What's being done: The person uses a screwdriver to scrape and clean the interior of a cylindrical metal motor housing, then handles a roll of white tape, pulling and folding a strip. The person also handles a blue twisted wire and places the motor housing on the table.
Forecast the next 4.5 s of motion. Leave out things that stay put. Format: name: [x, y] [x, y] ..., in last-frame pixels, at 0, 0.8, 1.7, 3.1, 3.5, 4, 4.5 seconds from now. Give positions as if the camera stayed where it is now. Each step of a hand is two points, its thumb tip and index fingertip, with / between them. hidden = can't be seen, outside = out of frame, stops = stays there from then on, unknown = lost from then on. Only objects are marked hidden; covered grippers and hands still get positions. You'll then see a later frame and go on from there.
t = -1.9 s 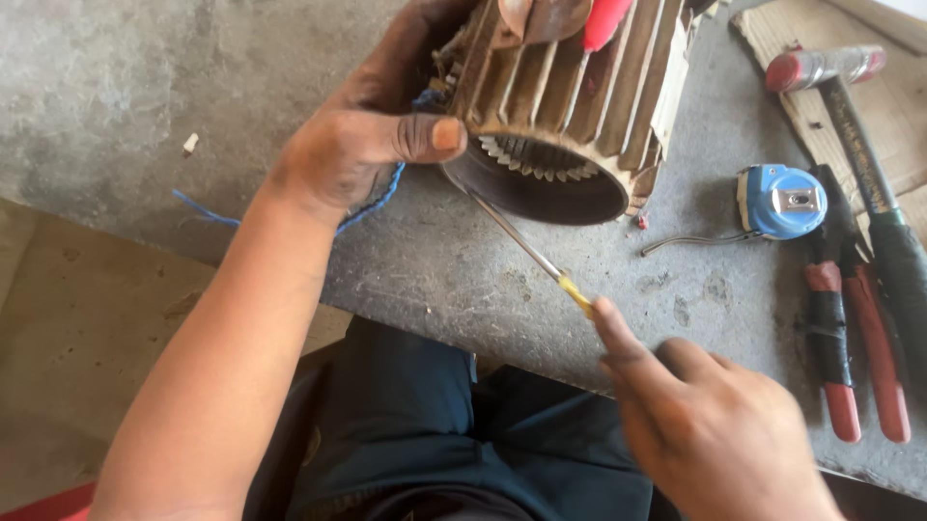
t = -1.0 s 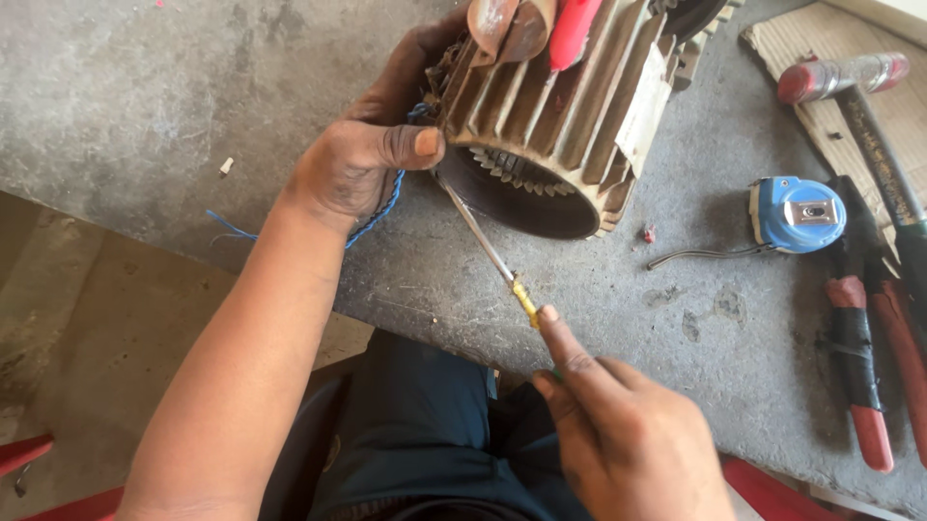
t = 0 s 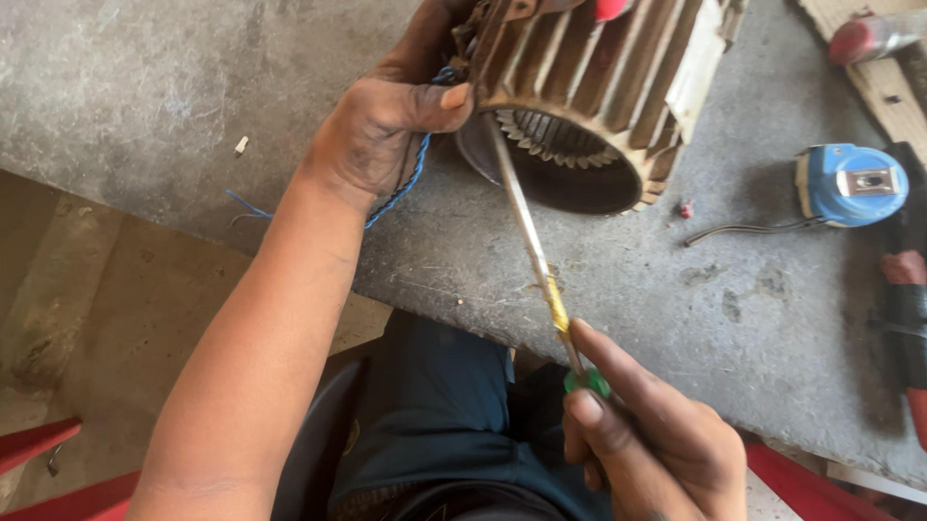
rusty finned motor housing with blue wire: [591, 84] [606, 106] [591, 102] [621, 69] [613, 63] [622, 56] [635, 53]
green-handled screwdriver: [556, 304] [663, 325] [895, 308] outside outside [819, 255] [670, 307]
left hand: [471, 107]/outside [518, 164]/[503, 26] [547, 219]/[487, 35] [548, 209]/[493, 12] [553, 206]/[492, 1] [550, 211]/[500, 9] [509, 131]/outside
right hand: [582, 401]/[588, 334] [681, 450]/[656, 356] [886, 418]/[906, 348] outside outside [885, 297]/[869, 287] [738, 393]/[722, 356]

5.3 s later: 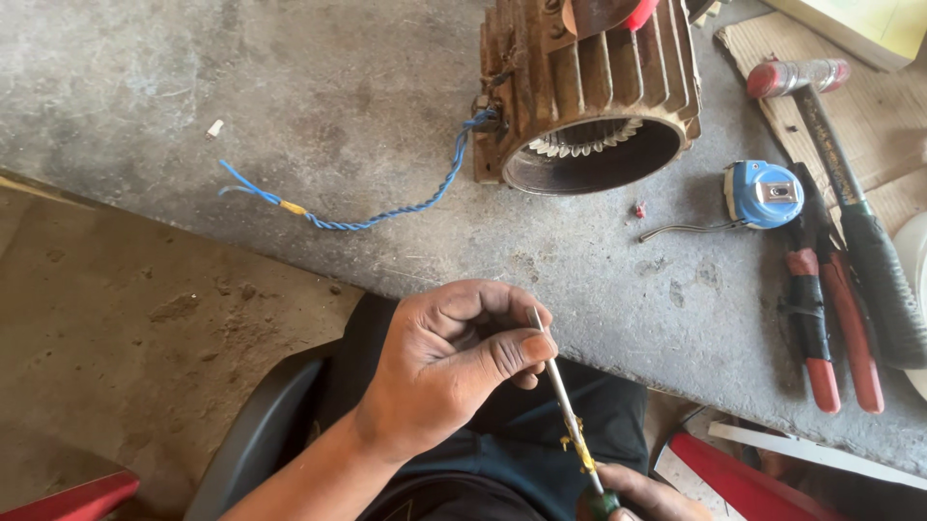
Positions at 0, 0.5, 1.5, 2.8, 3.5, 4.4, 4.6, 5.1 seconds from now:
rusty finned motor housing with blue wire: [591, 87] [591, 87] [588, 55] [587, 67] [586, 82] [580, 86] [580, 86] [585, 96]
green-handled screwdriver: [581, 446] [629, 437] [695, 282] [652, 293] [566, 272] [567, 320] [708, 351] [746, 137]
left hand: [540, 339]/[546, 328] [353, 186]/[394, 217] [507, 151]/[502, 12] [477, 90]/[498, 40] [465, 95]/[486, 39] [417, 76]/[377, 7] [457, 180]/[441, 163] [473, 64]/[511, 102]
right hand: [617, 510]/[600, 472] [680, 473]/[661, 453] [739, 324]/[723, 279] [688, 354]/[675, 311] [609, 366]/[587, 291] [595, 407]/[618, 337] [646, 384]/[663, 354] [639, 184]/[655, 159]

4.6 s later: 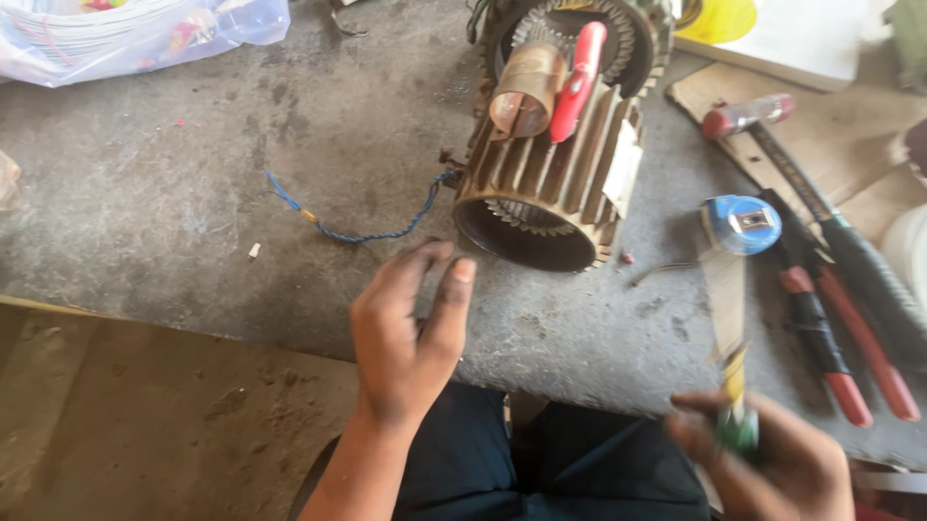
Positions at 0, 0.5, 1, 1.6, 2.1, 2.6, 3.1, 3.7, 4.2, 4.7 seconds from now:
rusty finned motor housing with blue wire: [550, 171] [555, 177] [553, 174] [592, 189] [564, 192] [569, 189] [564, 188] [561, 181] [575, 180] [571, 177]
green-handled screwdriver: [733, 376] [701, 187] [709, 201] [750, 217] [868, 373] [748, 326] [778, 318] [780, 298] [701, 304] [661, 320]
left hand: [460, 263]/[446, 248] [455, 175]/[497, 187] [531, 199]/[496, 217] [534, 265]/[524, 112] [539, 273]/[504, 155] [516, 260]/[499, 136] [521, 246]/[499, 121] [511, 214]/[489, 109] [520, 171]/[491, 115] [520, 167]/[493, 125]
right hand: [678, 419]/[691, 386] [618, 240]/[630, 215] [630, 260]/[637, 201] [684, 269]/[658, 249] [784, 436]/[780, 394] [829, 430]/[793, 344] [810, 326]/[809, 318] [757, 300]/[753, 289] [705, 255]/[703, 227] [715, 265]/[695, 232]

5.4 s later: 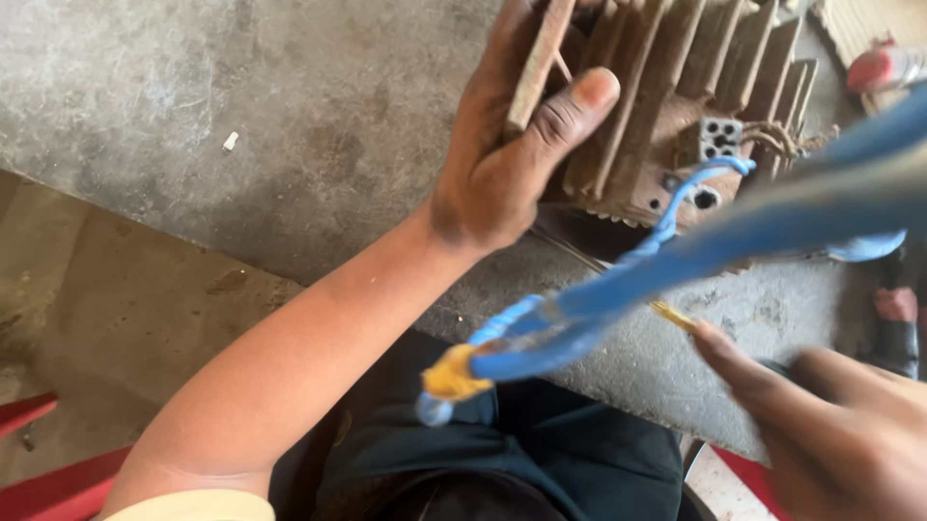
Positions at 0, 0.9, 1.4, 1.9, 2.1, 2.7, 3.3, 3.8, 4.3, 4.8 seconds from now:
rusty finned motor housing with blue wire: [674, 116] [628, 143] [602, 189] [678, 226] [676, 225] [691, 238] [692, 233] [701, 235] [693, 243] [694, 233]
green-handled screwdriver: [669, 314] [780, 415] [685, 395] [675, 369] [685, 359] [679, 348] [646, 338] [665, 370] [628, 352] [604, 325]
left hand: [585, 97]/outside [606, 207]/[538, 52] [558, 282]/[496, 209] [613, 328]/[694, 36] [598, 312]/[686, 76] [586, 304]/[727, 91] [582, 298]/[713, 108] [592, 299]/[713, 108] [559, 315]/[721, 122] [545, 306]/[710, 102]
right hand: [764, 396]/[716, 346] [780, 511]/[779, 439] outside/[703, 449] [667, 505]/[681, 413] [667, 485]/[682, 395] [649, 459]/[676, 368] [629, 474]/[649, 381] [655, 505]/[666, 407] [632, 515]/[640, 396] [601, 441]/[607, 363]

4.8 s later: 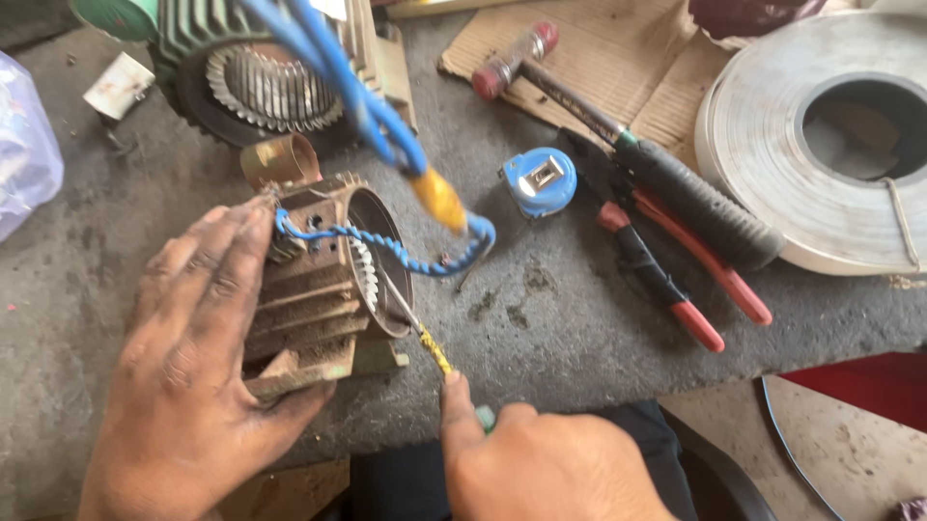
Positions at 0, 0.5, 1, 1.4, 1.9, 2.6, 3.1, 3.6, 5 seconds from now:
rusty finned motor housing with blue wire: [319, 282] [317, 279] [285, 268] [268, 289] [307, 305] [280, 317] [302, 280] [330, 292] [334, 339]
green-handled screwdriver: [436, 353] [435, 345] [576, 369] [615, 324] [669, 308] [630, 412] [597, 410] [531, 382] [515, 435]
left hand: [336, 378]/[257, 207] [333, 378]/[260, 213] [279, 371]/[205, 243] [318, 361]/[186, 317] [93, 482]/[29, 410] [204, 447]/[269, 338] [271, 394]/[254, 245] [278, 434]/[256, 282] [319, 455]/[240, 293]
right hand: [483, 451]/[463, 380] [490, 455]/[467, 384] [624, 446]/[605, 383] [638, 419]/[647, 362] [670, 402]/[658, 349] [679, 490]/[663, 418] outside/[656, 437] [614, 465]/[572, 412] [543, 494]/[515, 449]

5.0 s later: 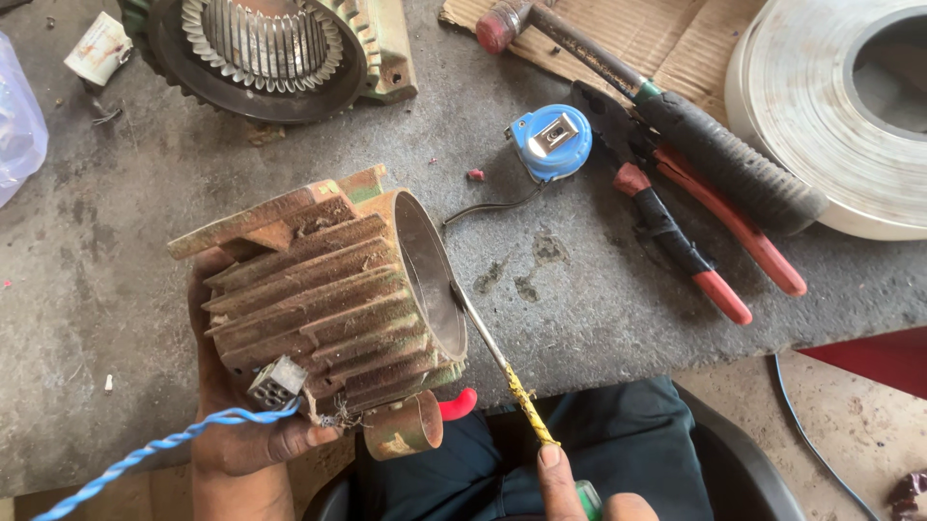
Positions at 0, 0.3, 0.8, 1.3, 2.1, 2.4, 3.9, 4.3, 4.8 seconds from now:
rusty finned motor housing with blue wire: [333, 307] [329, 316] [328, 320] [328, 318] [333, 325] [333, 333] [302, 255] [301, 257] [261, 263]
green-handled screwdriver: [529, 408] [523, 402] [513, 389] [503, 364] [489, 342] [479, 340] [557, 339] [548, 321] [507, 305]
left hand: [322, 430]/[232, 259] [327, 442]/[217, 259] [327, 442]/[217, 258] [329, 444]/[223, 266] [330, 447]/[224, 262] [332, 446]/[231, 262] [306, 338]/[241, 199] [308, 337]/[236, 202] [251, 383]/[220, 220]
right hand: [558, 467]/[529, 423] [554, 473]/[532, 430] [550, 477]/[539, 434] [548, 471]/[520, 406] [519, 448]/[507, 381] [509, 443]/[501, 378] [609, 424]/[619, 384] [600, 398]/[609, 365] [415, 423]/[496, 253]

